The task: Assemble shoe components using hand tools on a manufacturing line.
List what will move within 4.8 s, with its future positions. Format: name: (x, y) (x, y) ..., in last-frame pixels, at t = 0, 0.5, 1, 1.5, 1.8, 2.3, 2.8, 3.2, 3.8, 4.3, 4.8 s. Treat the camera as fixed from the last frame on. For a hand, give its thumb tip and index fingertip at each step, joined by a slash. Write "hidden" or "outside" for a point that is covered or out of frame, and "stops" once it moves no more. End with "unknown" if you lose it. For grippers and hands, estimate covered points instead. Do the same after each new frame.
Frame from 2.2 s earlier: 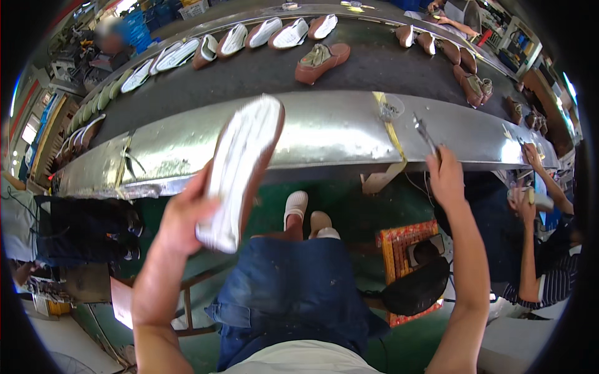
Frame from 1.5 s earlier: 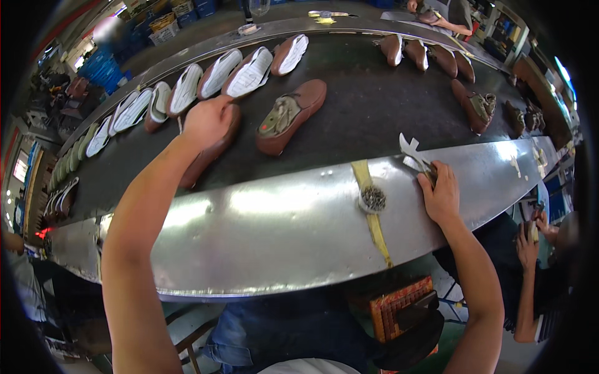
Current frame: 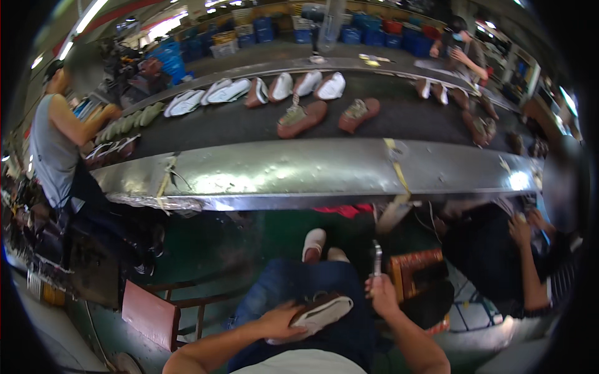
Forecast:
metal lasting pliers: (377, 262) (371, 287) (312, 286) (315, 277) (341, 279) (323, 306) (312, 304) (313, 288) (318, 279) (337, 304) (349, 322)
brown shoe with white insole: (314, 316) (316, 315) (290, 315) (297, 312) (294, 313) (295, 313) (292, 310) (293, 308) (294, 305) (314, 309) (329, 309)
left hand: (306, 328)/(305, 299) (335, 298)/(335, 276) (289, 299)/(293, 276) (294, 292)/(297, 270) (293, 293)/(294, 273) (294, 292)/(297, 274) (289, 289)/(290, 274) (288, 283)/(289, 270) (286, 295)/(282, 281) (297, 323)/(299, 293) (317, 334)/(315, 302)
right hand: (378, 276)/(373, 276) (345, 311)/(357, 299) (302, 317)/(318, 294) (315, 299)/(321, 288) (329, 301)/(333, 298) (322, 323)/(322, 323) (319, 321)/(325, 315) (315, 311)/(320, 313) (315, 297)/(325, 297) (326, 318)/(331, 313) (357, 336)/(358, 326)

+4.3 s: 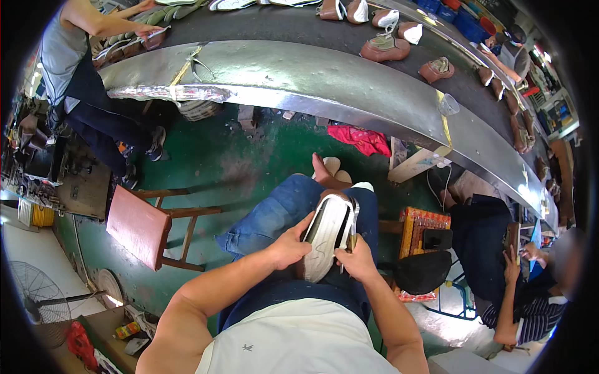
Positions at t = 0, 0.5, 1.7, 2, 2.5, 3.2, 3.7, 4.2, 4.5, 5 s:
metal lasting pliers: (352, 236) (362, 259) (355, 246) (355, 240) (356, 219) (338, 253) (339, 254) (381, 249) (361, 247) (358, 242)
brown shoe with white insole: (328, 236) (343, 239) (339, 234) (342, 234) (338, 236) (339, 236) (344, 233) (336, 229) (336, 234) (335, 236)
left hand: (308, 248)/(315, 214) (326, 265)/(329, 228) (318, 223)/(326, 221) (331, 237)/(337, 217) (335, 243)/(344, 220) (323, 250)/(319, 226) (322, 263)/(320, 216) (354, 199)/(345, 186) (333, 207)/(342, 210) (330, 210)/(337, 217)
right hand: (338, 248)/(342, 244) (367, 277)/(370, 265) (357, 267)/(361, 248) (363, 261)/(367, 253) (361, 234)/(368, 236) (346, 262)/(350, 258) (348, 268)/(351, 263) (372, 270)/(371, 266) (366, 270)/(368, 263) (361, 263)/(364, 259)

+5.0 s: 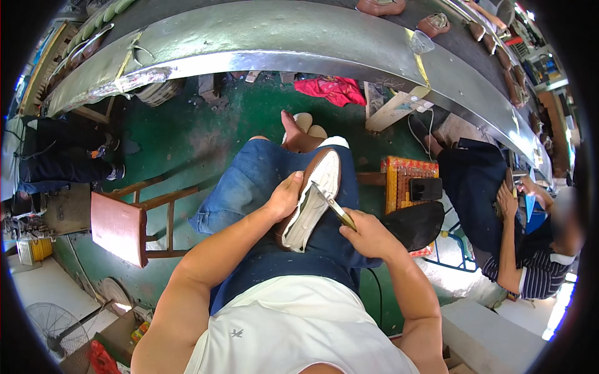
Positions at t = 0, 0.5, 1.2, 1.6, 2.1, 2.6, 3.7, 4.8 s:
metal lasting pliers: (333, 205) (328, 197) (325, 197) (333, 202) (334, 176) (329, 221) (337, 225) (374, 193)
brown shoe with white insole: (310, 199) (309, 202) (305, 195) (311, 199) (310, 200) (308, 199) (311, 196) (305, 109)
left hand: (299, 172)/(309, 178) (293, 178)/(302, 180) (303, 176)/(305, 171) (319, 181)/(315, 176) (322, 185)/(312, 181) (323, 185)/(315, 178) (302, 223)/(290, 186) (288, 88)/(327, 96)
right hand: (340, 228)/(343, 223) (341, 219)/(350, 215) (322, 218)/(327, 224) (331, 221)/(327, 229) (341, 193)/(349, 200) (340, 233)/(349, 233) (348, 240)/(353, 249) (378, 216)/(376, 215)

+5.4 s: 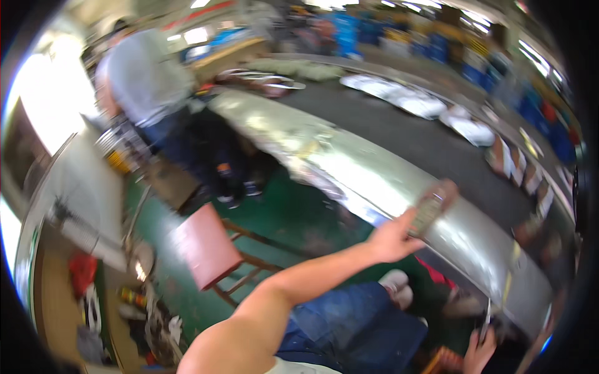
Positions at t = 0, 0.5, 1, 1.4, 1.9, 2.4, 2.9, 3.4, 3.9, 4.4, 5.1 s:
metal lasting pliers: (486, 323) (532, 269) (529, 270) (528, 280) (528, 283) (525, 275) (522, 259) (502, 293) (375, 349) (346, 328) (350, 311)
brown shoe with white insole: (431, 210) (455, 189) (494, 187) (499, 193) stops
brown shoe with white insole: (473, 132) (473, 132) (473, 132) (473, 132) (473, 127) (470, 131) (412, 177) (402, 189) (341, 319) (322, 317) (328, 312)
brown shoe with white insole: (456, 116) (456, 116) (456, 116) (456, 116) (454, 111) (451, 116) (384, 149) (368, 155) stops
left hand: (414, 242)/(411, 208) (430, 184)/(429, 185) (484, 177)/(480, 168) (449, 121)/(438, 111) (460, 123)/(444, 113) (458, 136)/(440, 130) (369, 186)/(360, 168) (423, 187)/(419, 168) (355, 302)/(364, 273) (333, 301)/(347, 280) (342, 286)/(349, 275)
right hand: (475, 328)/(482, 324) (527, 278)/(535, 277) (525, 280)/(533, 280) (522, 288)/(530, 285) (521, 289)/(529, 286) (519, 282)/(527, 280) (517, 271)/(527, 269) (489, 304)/(496, 302) (360, 365)/(361, 360) (338, 342)/(332, 340) (343, 328)/(355, 328)

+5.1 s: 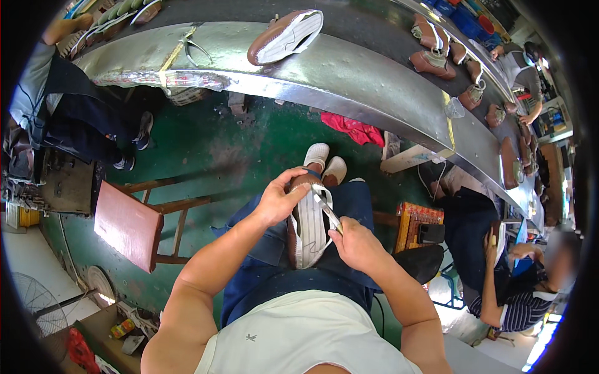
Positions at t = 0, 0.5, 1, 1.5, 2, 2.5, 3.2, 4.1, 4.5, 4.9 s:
metal lasting pliers: (328, 211) (325, 189) (346, 227) (373, 244) (346, 250) (357, 233) (359, 222) (375, 217) (348, 241) (344, 246)
brown shoe with white insole: (308, 223) (309, 219) (320, 222) (339, 228) stops
left hand: (308, 189)/(307, 174) (303, 193)/(303, 169) (306, 229)/(301, 199) (322, 251)/(324, 215) (321, 225)/(321, 218) (330, 228)/(329, 212) (340, 243)/(349, 221) (327, 244)/(321, 220) (327, 248)/(317, 220) (324, 260)/(321, 221)
right hand: (332, 232)/(341, 226) (330, 205)/(336, 209) (334, 240)/(337, 238) (369, 263)/(371, 260) (358, 269)/(362, 260) (363, 254)/(370, 245) (362, 233)/(366, 233) (375, 229)/(368, 236) (356, 253)/(355, 257) (352, 259)/(354, 264)

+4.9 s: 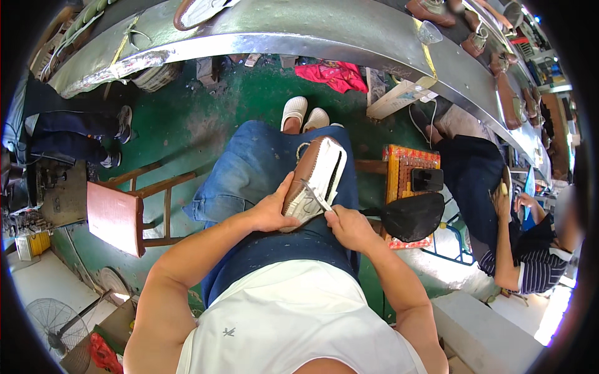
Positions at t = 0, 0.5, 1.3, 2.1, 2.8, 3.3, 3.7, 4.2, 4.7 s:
metal lasting pliers: (319, 199) (362, 195) (330, 181) (326, 178) (335, 183) (335, 154) (335, 154) (328, 167) (336, 199)
brown shoe with white insole: (314, 183) (315, 169) (309, 180) stops
left hand: (298, 218)/(291, 175) (333, 154)/(326, 116) (294, 165)/(301, 159) (309, 169)/(302, 144) (311, 173)/(320, 155) (313, 172)/(321, 158) (312, 174)/(315, 150) (313, 173)/(303, 149) (316, 176)/(312, 151)
right hand: (330, 213)/(335, 219) (357, 218)/(354, 213) (339, 203)/(349, 199) (321, 198)/(320, 202) (338, 203)/(330, 206) (343, 166)/(346, 178) (343, 163)/(346, 181) (334, 183)/(343, 186) (343, 217)/(349, 222)

